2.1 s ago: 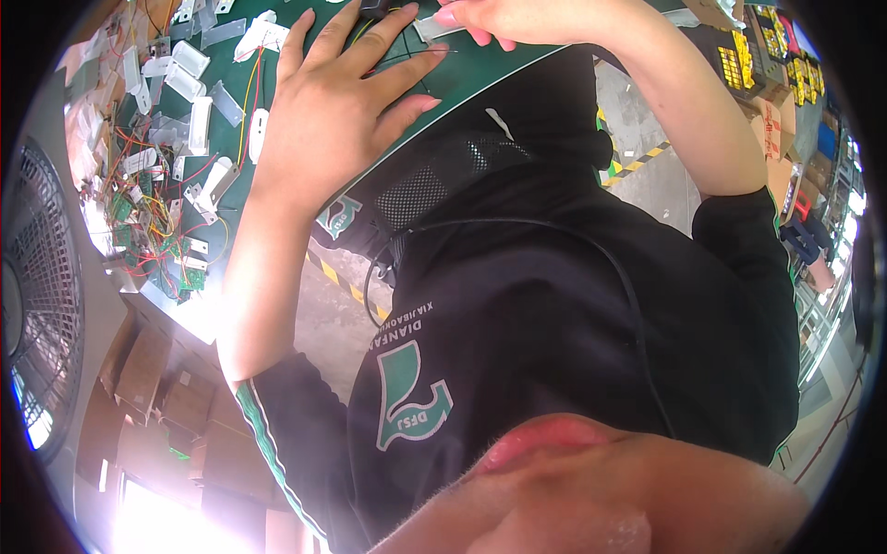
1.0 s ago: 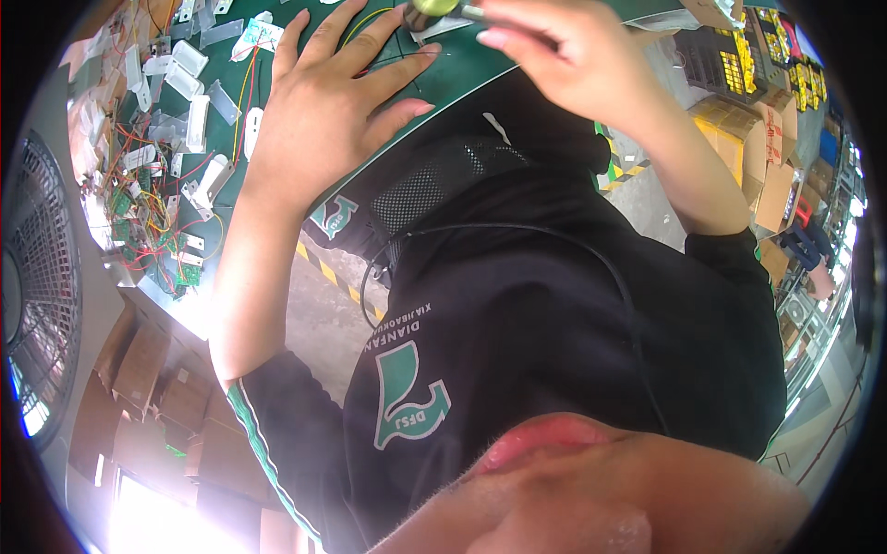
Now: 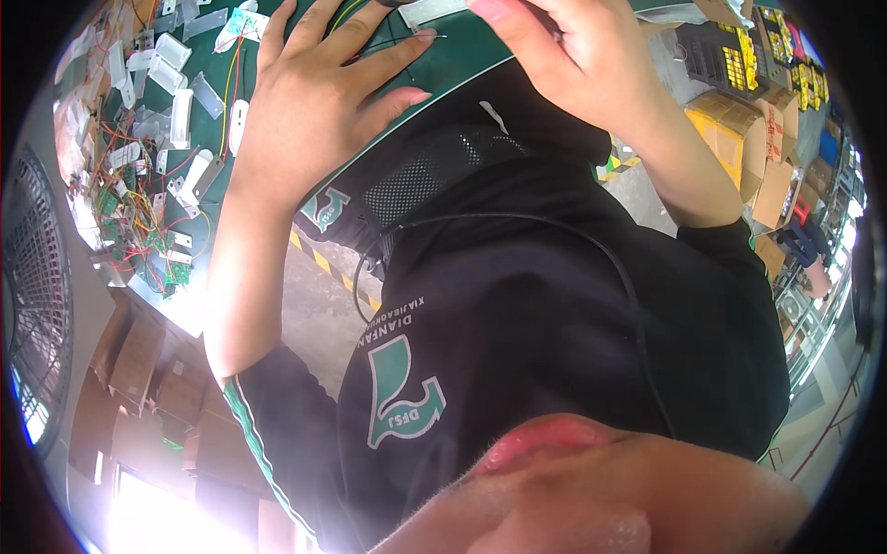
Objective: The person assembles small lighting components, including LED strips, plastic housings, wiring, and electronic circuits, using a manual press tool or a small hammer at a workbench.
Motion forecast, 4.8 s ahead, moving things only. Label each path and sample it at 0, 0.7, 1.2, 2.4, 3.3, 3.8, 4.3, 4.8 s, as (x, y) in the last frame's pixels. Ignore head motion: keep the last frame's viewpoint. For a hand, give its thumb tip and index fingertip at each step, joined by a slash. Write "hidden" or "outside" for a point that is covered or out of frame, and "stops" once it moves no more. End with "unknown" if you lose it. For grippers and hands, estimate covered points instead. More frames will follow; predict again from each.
small hammer with red and black handle: (437, 1) hidden hidden outside outside hidden outside outside
white light module with clear cover and wires: (432, 10) (438, 9) (439, 7) outside hidden hidden hidden hidden
LED strip wired to a green circuit board: (241, 44) (241, 44) (241, 44) (241, 44) (241, 44) (241, 44) (218, 47) outside
left hand: (416, 94)/(430, 36) (417, 93)/(437, 39) (415, 94)/(433, 36) outside unknown
right hand: (483, 8)/(520, 13) (525, 18)/(562, 26) outside/(555, 8) outside outside unknown

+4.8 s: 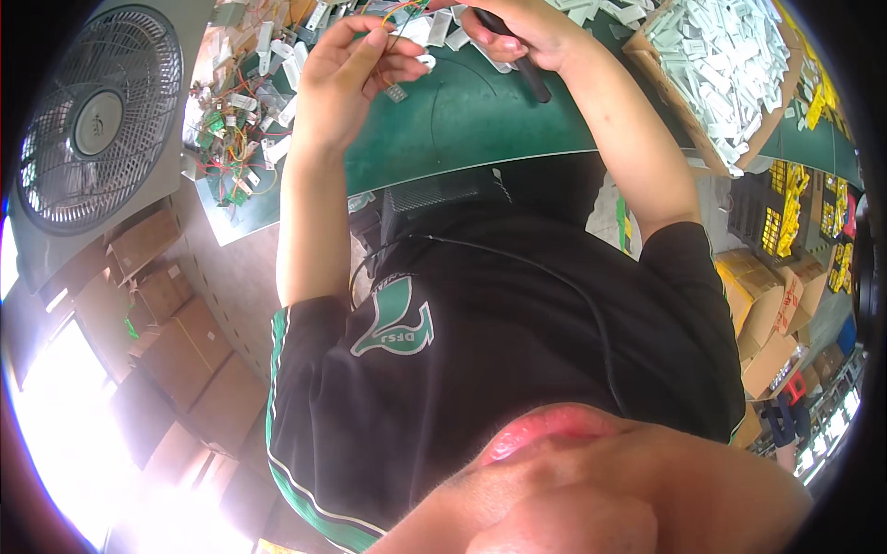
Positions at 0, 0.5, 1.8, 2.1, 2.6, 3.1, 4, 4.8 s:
small hammer with red and black handle: (502, 36) (526, 47) (547, 57) (543, 65) (543, 58) (496, 76) (481, 72) (443, 109)
LED strip wired to a green circuit board: (395, 28) (435, 34) (461, 52) (441, 50) (338, 67) (420, 95) (433, 106) (434, 159)
white oblong plastic housing: (423, 61) (423, 61) (421, 97) (441, 109) stops
left hand: (373, 35)/(389, 30) (414, 74)/(422, 57) (414, 91)/(408, 87) (432, 91)/(411, 65) (319, 95)/(338, 86) (429, 93)/(428, 91) (419, 116)/(418, 116) (413, 171)/(414, 167)
right hand: outside/(445, 16) outside outside outside (493, 12)/(474, 15) (443, 48)/(437, 67) (446, 87)/(452, 87) (446, 144)/(451, 134)

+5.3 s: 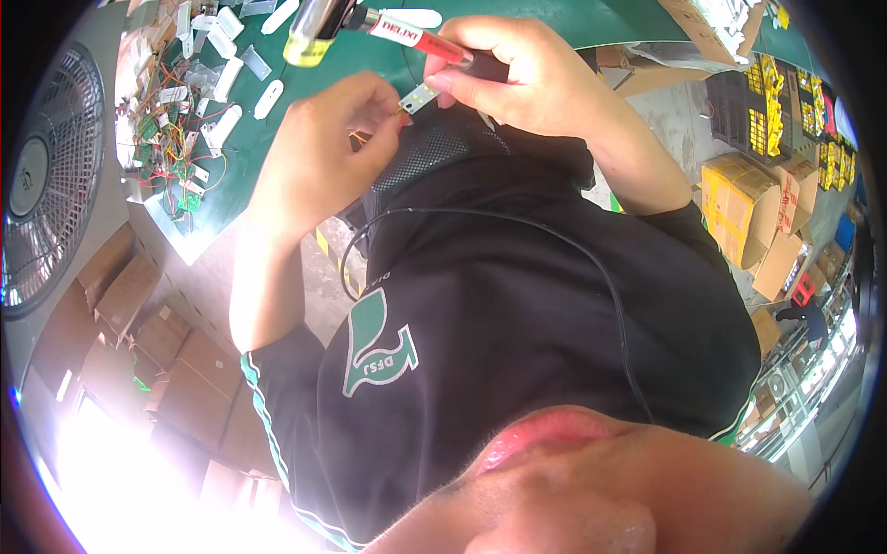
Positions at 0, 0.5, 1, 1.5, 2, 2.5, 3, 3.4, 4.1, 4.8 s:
small hammer with red and black handle: (430, 43) (447, 25) (435, 6) outside outside (425, 5) (430, 15) (432, 17) hidden hidden
LED strip wired to a green circuit board: (419, 98) (413, 74) (393, 21) (397, 19) (395, 24) (398, 41) stops
white oblong plastic housing: (416, 18) (416, 18) (416, 18) (404, 16) (402, 19) (406, 37) (405, 38) (403, 40) (407, 37) (409, 36)
left hand: (394, 122)/(391, 117) (373, 96)/(378, 87) (381, 42)/(375, 17) (376, 30)/(379, 5) (376, 38)/(377, 13) (378, 57)/(374, 34) (380, 56)/(381, 28) (375, 51)/(375, 18) (391, 59)/(390, 25) (384, 58)/(387, 29)
right hand: (439, 86)/(432, 73) (431, 57)/(441, 60) (421, 21)/(441, 17) (421, 17)/(443, 9) (425, 20)/(438, 14) (421, 33)/(440, 15) (420, 35)/(436, 8) (423, 35)/(440, 11) stops

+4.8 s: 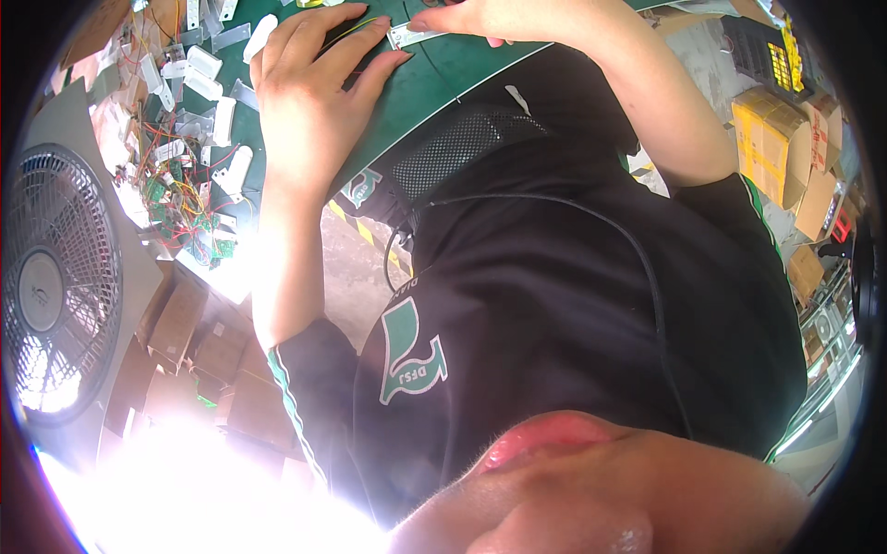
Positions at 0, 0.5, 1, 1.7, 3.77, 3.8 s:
white oblong plastic housing: (416, 35) (425, 32) (432, 26) stops
left hand: (391, 61)/(385, 29) (395, 63)/(383, 32) (403, 56)/(387, 29) (406, 49)/(391, 21) (399, 57)/(383, 30) (399, 57)/(383, 30)
right hand: (424, 30)/outside outside outside outside (432, 12)/outside (432, 11)/outside

